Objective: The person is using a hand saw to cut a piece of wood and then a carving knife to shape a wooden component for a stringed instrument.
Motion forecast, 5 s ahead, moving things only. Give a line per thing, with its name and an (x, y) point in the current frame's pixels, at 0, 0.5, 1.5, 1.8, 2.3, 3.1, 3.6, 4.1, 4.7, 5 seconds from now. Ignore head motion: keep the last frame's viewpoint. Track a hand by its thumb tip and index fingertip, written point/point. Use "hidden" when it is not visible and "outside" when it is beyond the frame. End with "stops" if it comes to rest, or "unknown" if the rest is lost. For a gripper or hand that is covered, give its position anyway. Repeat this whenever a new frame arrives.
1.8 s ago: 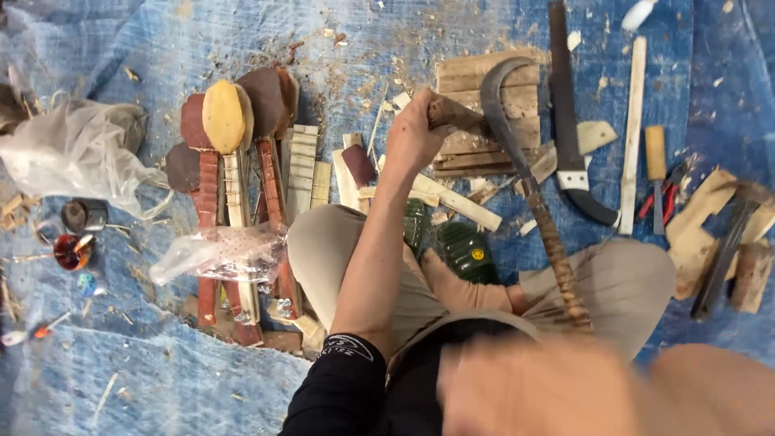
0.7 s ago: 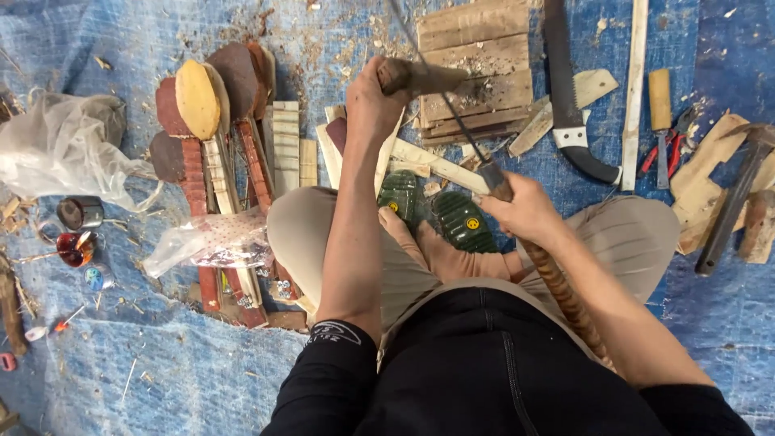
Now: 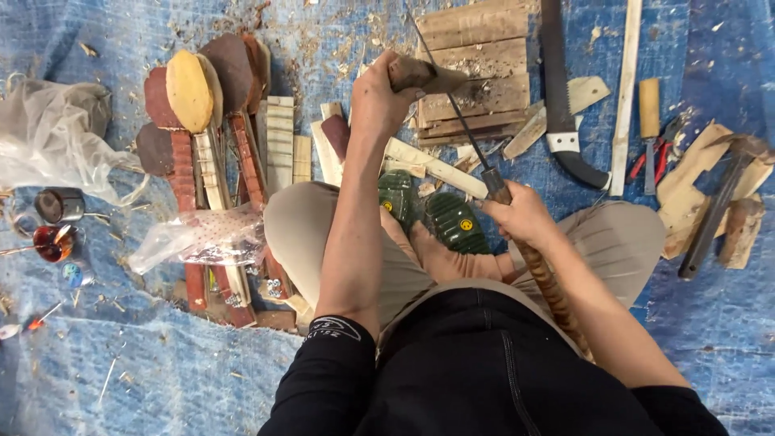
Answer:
left hand: (414, 96)/(404, 65) (414, 95)/(400, 70) (419, 86)/(408, 65) (419, 88)/(410, 68) (420, 90)/(413, 67) (418, 91)/(413, 69) (422, 92)/(417, 74) (423, 93)/(413, 72) stops

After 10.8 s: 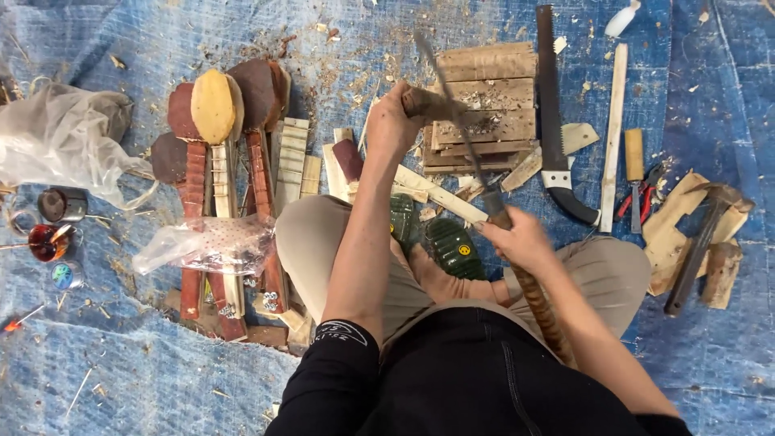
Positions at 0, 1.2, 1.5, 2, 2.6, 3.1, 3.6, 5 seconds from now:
long-handled curved billhook knife: (493, 203) (491, 204) (556, 203) (549, 201) (563, 213) (526, 210) (494, 200) (497, 206)
left hand: (423, 122)/(419, 102) (418, 124)/(407, 109) (419, 127)/(408, 109) (420, 130)/(406, 106) (411, 125)/(397, 106) (436, 124)/(429, 98) stops
right hand: (481, 227)/(492, 231) (480, 229)/(491, 234) (537, 195)/(546, 202) (532, 205)/(537, 209) (543, 223)/(553, 227) (514, 231)/(524, 232) (485, 219)/(491, 220) (480, 224)/(493, 228)

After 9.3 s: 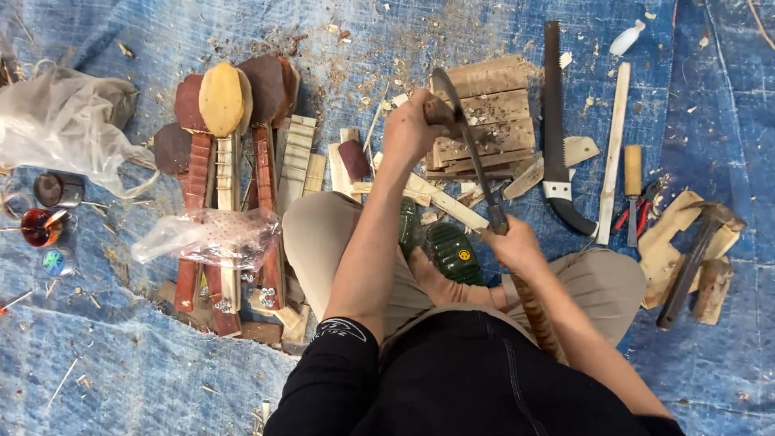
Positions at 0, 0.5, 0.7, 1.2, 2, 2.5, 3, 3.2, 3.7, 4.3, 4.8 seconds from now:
long-handled curved billhook knife: (496, 216) (496, 212) (495, 211) (494, 209) (506, 209) (520, 202) (509, 211) (498, 214) (508, 208) (494, 212) (508, 212)
right hand: (483, 230)/(491, 238) (477, 229)/(493, 236) (474, 227)/(492, 233) (475, 228)/(493, 232) (484, 228)/(496, 229) (494, 221)/(510, 222) (486, 231)/(503, 233) (478, 231)/(492, 232) (488, 227)/(500, 227) (478, 230)/(493, 233) (486, 230)/(503, 233)

